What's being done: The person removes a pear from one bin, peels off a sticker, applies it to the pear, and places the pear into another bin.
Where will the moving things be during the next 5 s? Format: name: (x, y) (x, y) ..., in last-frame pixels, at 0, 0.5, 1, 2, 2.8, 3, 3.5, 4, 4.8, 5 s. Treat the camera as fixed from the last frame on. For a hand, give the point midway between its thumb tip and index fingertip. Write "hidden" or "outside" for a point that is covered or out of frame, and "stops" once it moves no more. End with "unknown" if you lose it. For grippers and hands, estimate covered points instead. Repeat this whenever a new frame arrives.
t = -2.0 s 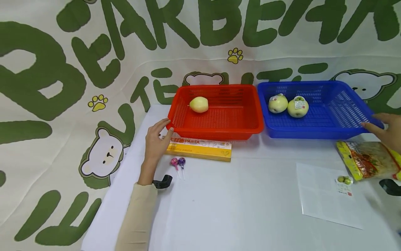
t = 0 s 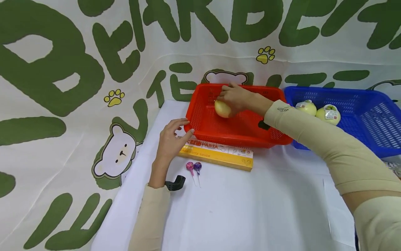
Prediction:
pale yellow pear: (224, 108) (260, 116) (302, 164) (296, 200) (296, 203) stops
white fruit sticker with pear picture: hidden (388, 206) (388, 206) (388, 206) (388, 206) (388, 206) (388, 206) (390, 208) (377, 212) (344, 194)
left hand: (187, 126) (187, 127) (188, 126) (200, 124) (215, 139) (248, 153) (380, 224) (376, 221) (367, 208) (335, 191)
right hand: (220, 108) (252, 117) (293, 164) (286, 199) (288, 201) (304, 204) (384, 197) (395, 204) (393, 210) (359, 190)

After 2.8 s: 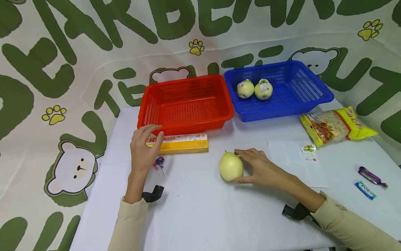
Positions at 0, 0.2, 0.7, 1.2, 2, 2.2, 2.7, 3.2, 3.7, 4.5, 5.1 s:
white fruit sticker with pear picture: (310, 153) (310, 153) (310, 153) (311, 154) (288, 157) (264, 149) (237, 157) (233, 162) (230, 163) (228, 161) (230, 159)
left hand: (159, 131) (185, 136) (297, 166) (302, 167) (278, 155) (255, 148) (229, 161) (224, 166) (221, 167) (224, 158) (224, 153)
right hand: (232, 168) (243, 167) (301, 146) (312, 149) (295, 151) (270, 143) (241, 157) (237, 163) (233, 164) (227, 158) (227, 154)

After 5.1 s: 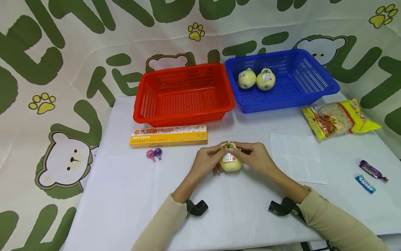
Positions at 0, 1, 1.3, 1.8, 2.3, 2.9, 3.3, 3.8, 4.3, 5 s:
pale yellow pear: (231, 159) (231, 160) (231, 159) (231, 161) (231, 159) (232, 162) (232, 163) (231, 161) (234, 137) hidden
white fruit sticker with pear picture: (230, 153) (229, 154) (230, 154) (230, 156) (230, 154) (230, 158) (230, 160) (230, 157) (230, 133) hidden
left hand: (224, 147) (224, 146) (224, 145) (224, 145) (223, 145) (226, 154) (226, 160) (229, 161) (231, 137) unknown
right hand: (227, 148) (227, 148) (227, 148) (228, 147) (229, 146) (228, 155) (230, 160) (230, 162) (295, 108) unknown

